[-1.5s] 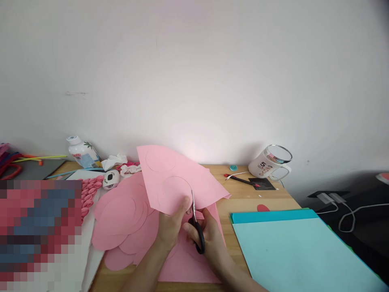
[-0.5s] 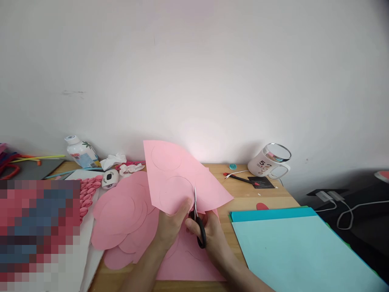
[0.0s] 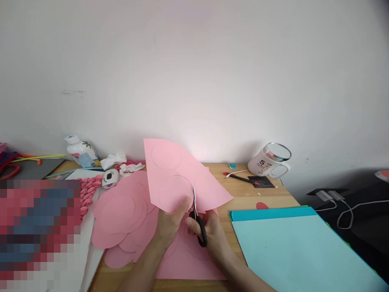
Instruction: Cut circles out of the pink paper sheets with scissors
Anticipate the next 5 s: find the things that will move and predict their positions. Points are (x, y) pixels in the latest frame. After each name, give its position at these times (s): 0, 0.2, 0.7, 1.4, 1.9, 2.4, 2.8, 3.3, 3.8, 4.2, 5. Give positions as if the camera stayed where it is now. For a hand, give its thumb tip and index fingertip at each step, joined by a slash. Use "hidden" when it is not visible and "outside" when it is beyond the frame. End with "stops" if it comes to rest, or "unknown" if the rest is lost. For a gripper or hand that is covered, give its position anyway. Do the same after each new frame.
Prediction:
pink paper sheet with traced circles: (181, 178) (181, 178) (181, 177) (183, 177) (196, 179) (191, 182) (189, 178) (195, 183) stops
left hand: (189, 198)/(188, 206) (188, 198)/(187, 205) (188, 197)/(187, 203) (186, 196)/(182, 207) (181, 194)/(177, 206) (179, 191)/(181, 198) (178, 189)/(177, 187) (183, 193)/(179, 186) (184, 193)/(178, 183) (184, 193)/(178, 185) (184, 194)/(181, 191)
right hand: (183, 221)/(196, 221) (183, 221)/(198, 226) (184, 221)/(196, 232) (182, 220)/(196, 220) (188, 214)/(191, 234) (191, 211)/(188, 216) (188, 222)/(182, 223) (190, 220)/(191, 221) (188, 220)/(196, 221) (189, 219)/(194, 220) (190, 217)/(194, 222)

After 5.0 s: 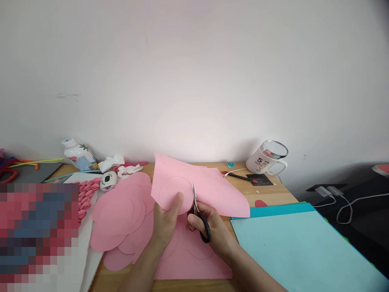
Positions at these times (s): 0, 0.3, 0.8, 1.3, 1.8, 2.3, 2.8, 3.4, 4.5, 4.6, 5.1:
pink paper sheet with traced circles: (193, 183) (193, 183) (193, 183) (193, 183) (194, 182) (196, 182) (196, 183) (200, 186) (205, 187) (205, 185) (204, 188)
right hand: (188, 217)/(192, 223) (187, 218)/(193, 224) (186, 217)/(193, 223) (184, 218)/(191, 222) (180, 219)/(189, 224) (184, 221)/(193, 219) (187, 222)/(195, 221) (189, 222)/(194, 220) (185, 219)/(193, 216) (184, 218)/(195, 218) (187, 227)/(191, 218)

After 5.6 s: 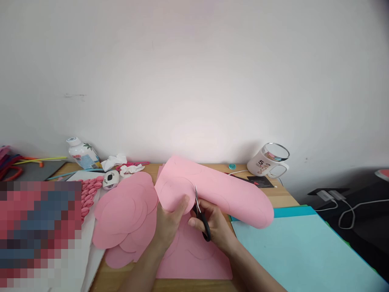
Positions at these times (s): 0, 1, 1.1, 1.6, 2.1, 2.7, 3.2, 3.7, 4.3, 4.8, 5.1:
pink paper sheet with traced circles: (208, 187) (207, 186) (207, 186) (209, 187) (211, 188) (219, 179) (207, 176) stops
left hand: (189, 197)/(183, 188) (188, 198)/(181, 186) (188, 198)/(180, 186) (187, 198)/(183, 189) (186, 196)/(183, 190) (189, 197)/(187, 197) (192, 199)/(187, 207) (191, 199)/(188, 207) (190, 199)/(187, 208) (190, 199)/(186, 212) (190, 199)/(186, 212)
right hand: (187, 226)/(196, 220) (188, 220)/(199, 220) (189, 220)/(199, 220) (188, 220)/(194, 220) (188, 220)/(192, 217) (185, 217)/(194, 217) (189, 224)/(191, 213) (189, 224)/(193, 216) (188, 220)/(191, 217) stops

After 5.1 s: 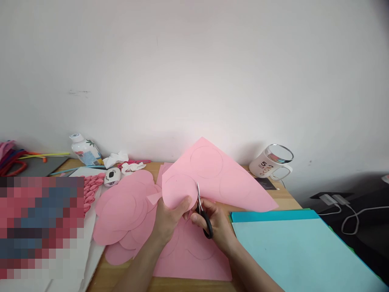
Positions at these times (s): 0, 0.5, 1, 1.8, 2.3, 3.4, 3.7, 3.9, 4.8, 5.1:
pink paper sheet with traced circles: (208, 175) (210, 177) (210, 179) (211, 180) (214, 182) stops
left hand: (191, 199)/(186, 211) (190, 197)/(184, 211) (189, 197)/(184, 211) (188, 197)/(183, 210) (191, 199)/(186, 218) (191, 201)/(184, 220) (191, 201)/(184, 219) (191, 202)/(184, 220) (194, 201)/(191, 215) (193, 201)/(187, 220)

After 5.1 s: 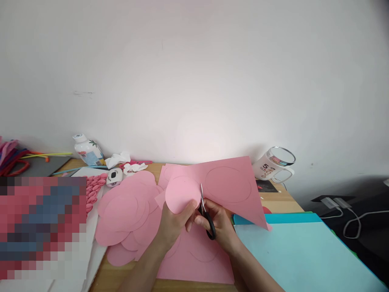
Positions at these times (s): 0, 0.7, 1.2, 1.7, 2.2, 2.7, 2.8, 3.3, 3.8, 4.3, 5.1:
left hand: (195, 202)/(190, 221) (194, 202)/(188, 221) (193, 202)/(187, 221) (190, 201)/(184, 218) (189, 200)/(184, 217) (194, 199)/(189, 216) (195, 201)/(190, 212) (195, 201)/(192, 209) (195, 201)/(193, 210) (195, 202)/(190, 210) (192, 200)/(187, 215)

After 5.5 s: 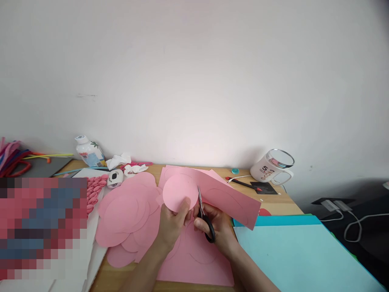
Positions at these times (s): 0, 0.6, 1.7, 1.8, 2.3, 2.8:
left hand: (191, 199)/(185, 219) (195, 203)/(188, 214) (197, 205)/(189, 217) (197, 206)/(189, 217) (194, 202)/(187, 216) (193, 202)/(186, 217)

